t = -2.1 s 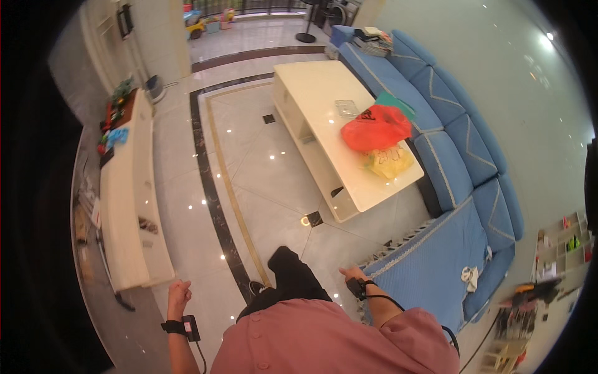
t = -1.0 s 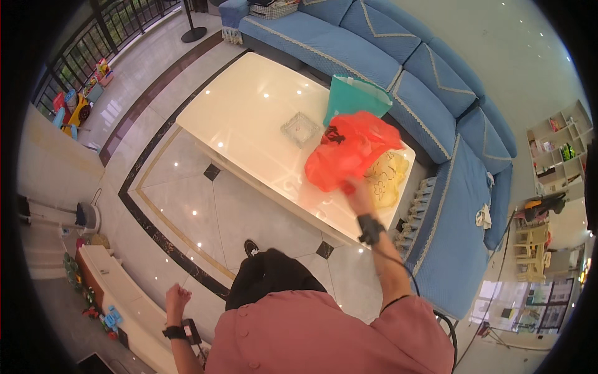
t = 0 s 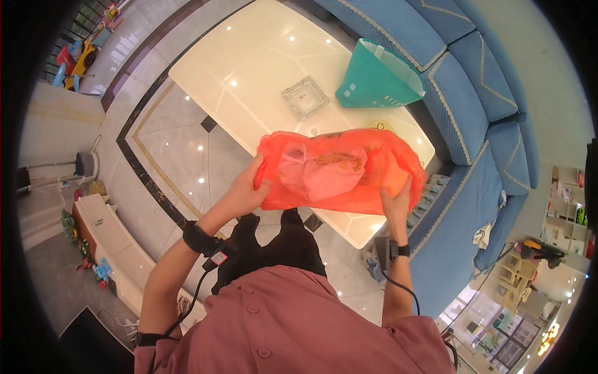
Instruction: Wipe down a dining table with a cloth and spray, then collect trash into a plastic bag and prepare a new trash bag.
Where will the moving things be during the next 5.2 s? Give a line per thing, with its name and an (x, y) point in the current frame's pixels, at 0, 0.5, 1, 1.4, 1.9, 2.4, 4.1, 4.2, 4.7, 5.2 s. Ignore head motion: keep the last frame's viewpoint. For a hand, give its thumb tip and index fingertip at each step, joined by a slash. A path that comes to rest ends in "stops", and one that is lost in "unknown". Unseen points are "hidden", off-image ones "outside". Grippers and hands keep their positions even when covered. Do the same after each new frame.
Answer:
red plastic bag: (350, 178) (349, 167) (335, 165) (337, 167) (353, 167) (359, 172) (449, 296) (453, 291) (459, 272) (459, 272)
pale pink plastic bag: (322, 171) (322, 173) (310, 176) (361, 165) (382, 165) (376, 194) hidden hidden hidden hidden
left hand: (264, 183)/(265, 155) (287, 191)/(284, 155) (284, 194)/(277, 155) (269, 194)/(265, 154) (289, 193)/(281, 152) (306, 199)/(295, 155) (357, 332)/(367, 326) (354, 330)/(363, 323) (380, 322)/(382, 311) (337, 347)/(328, 341)
right hand: (382, 185)/(408, 171) (336, 191)/(342, 189) (326, 175)/(321, 171) (402, 144)/(399, 135) (429, 152)/(429, 144) (428, 185)/(423, 183) (488, 303)/(493, 296) (490, 301)/(494, 294) (405, 249)/(399, 249) (358, 240)/(359, 238)

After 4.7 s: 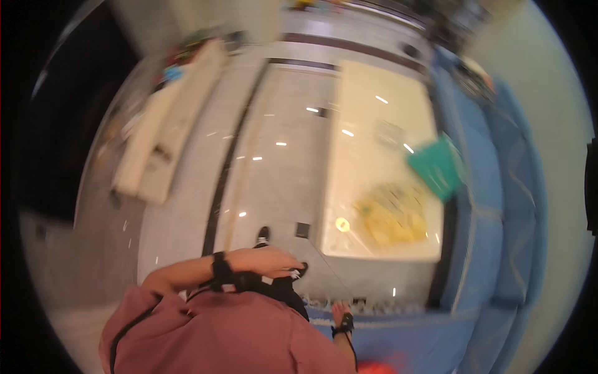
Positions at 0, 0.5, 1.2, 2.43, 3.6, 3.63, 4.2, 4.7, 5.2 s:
left hand: (291, 273)/(304, 266) (222, 260)/(226, 247) (171, 213)/(173, 213) (166, 119)/(169, 119) (238, 99)/(239, 109) stops
right hand: (348, 304)/(344, 301) (329, 247)/(332, 248) (292, 194)/(293, 196) (217, 82)/(217, 83) (184, 122)/(186, 122) (183, 122)/(186, 122) (191, 122)/(192, 121) (205, 119)/(206, 119) (187, 124)/(183, 123)

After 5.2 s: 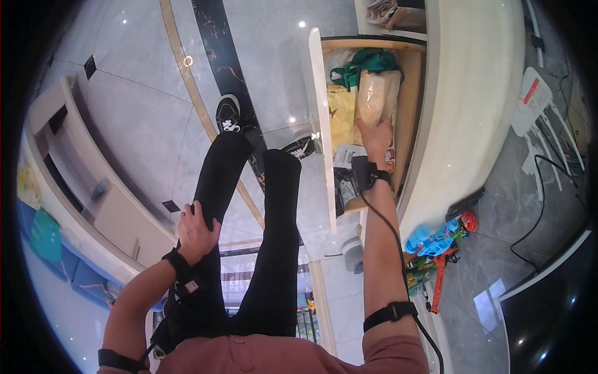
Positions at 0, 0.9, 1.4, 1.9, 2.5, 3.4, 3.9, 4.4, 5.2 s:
cream cabinet drawer: (360, 129) (360, 129) (360, 129) (360, 129) (360, 129) (360, 129) (360, 129) (360, 129) (387, 123)
yellow plastic bag with flower print: (341, 116) (341, 114) (345, 121) (351, 177) (320, 202) (312, 225) (161, 211) (170, 224) (190, 229)
left hand: (212, 218)/(197, 200) (216, 222)/(201, 205) (218, 221)/(202, 204) (214, 218)/(199, 201) (298, 203)/(288, 210) (271, 319)/(279, 312) (138, 273)/(136, 269) (164, 271)/(162, 269) (176, 279)/(172, 275)
right hand: (366, 119)/(384, 118) (345, 113)/(344, 102) (356, 135)/(358, 140) (366, 205)/(369, 205) (284, 270)/(279, 266) (326, 103)/(325, 119) (320, 150)/(309, 154) (322, 164)/(308, 160) (395, 148)/(388, 134)

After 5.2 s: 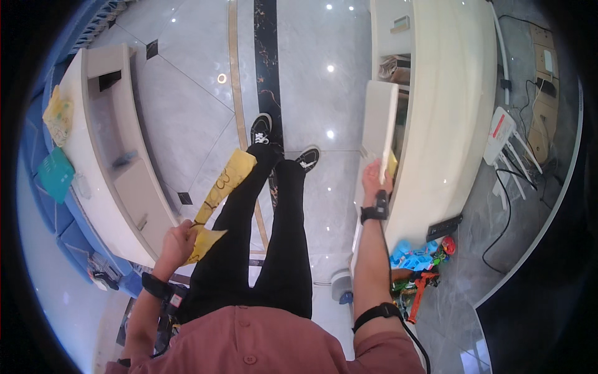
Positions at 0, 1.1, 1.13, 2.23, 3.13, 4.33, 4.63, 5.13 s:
yellow plastic bag with flower print: (218, 196) (128, 195) (116, 161) hidden hidden hidden hidden hidden
left hand: (193, 229)/(190, 226) (95, 231)/(87, 218) (85, 206)/(79, 196) unknown
right hand: (385, 170)/(381, 160) (180, 207)/(184, 184) (175, 177)/(183, 155) unknown

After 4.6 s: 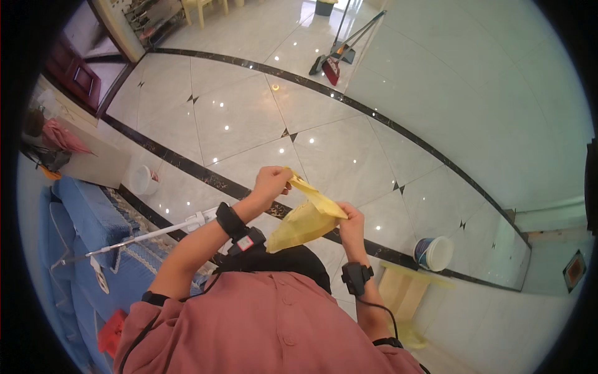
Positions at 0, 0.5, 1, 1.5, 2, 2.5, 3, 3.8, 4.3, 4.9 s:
yellow plastic bag with flower print: (306, 215) (297, 83) (301, 24) outside outside outside outside outside outside outside
left hand: (293, 170)/(294, 180) (274, 71)/(269, 61) (276, 28)/(277, 30) outside outside outside outside outside outside outside
right hand: (335, 209)/(330, 205) (303, 83)/(301, 88) (328, 16)/(325, 19) outside outside outside outside outside outside outside

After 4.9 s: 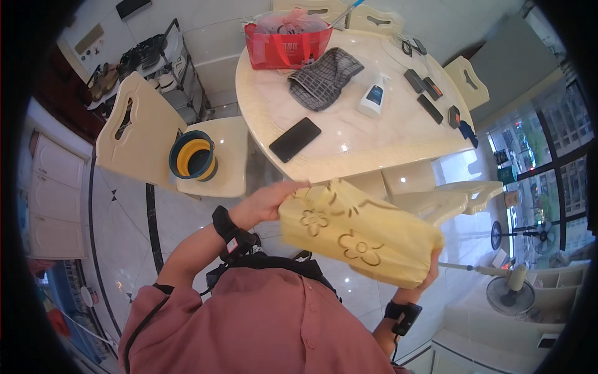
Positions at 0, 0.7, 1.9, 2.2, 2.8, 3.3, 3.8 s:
yellow plastic bag with flower print: (357, 234) (329, 243) (313, 269) (306, 279) (328, 206) (362, 202) (346, 207)
left hand: (301, 179)/(315, 191) (281, 177)/(305, 161) (288, 222)/(299, 241) (278, 249)/(284, 270) (270, 129)/(286, 134) (244, 162)/(293, 160) (271, 171)/(290, 155)
right hand: (441, 249)/(427, 232) (424, 269)/(418, 248) (400, 300)/(404, 281) (400, 303)/(402, 292) (434, 263)/(421, 249) (444, 238)/(432, 226) (431, 239)/(425, 229)

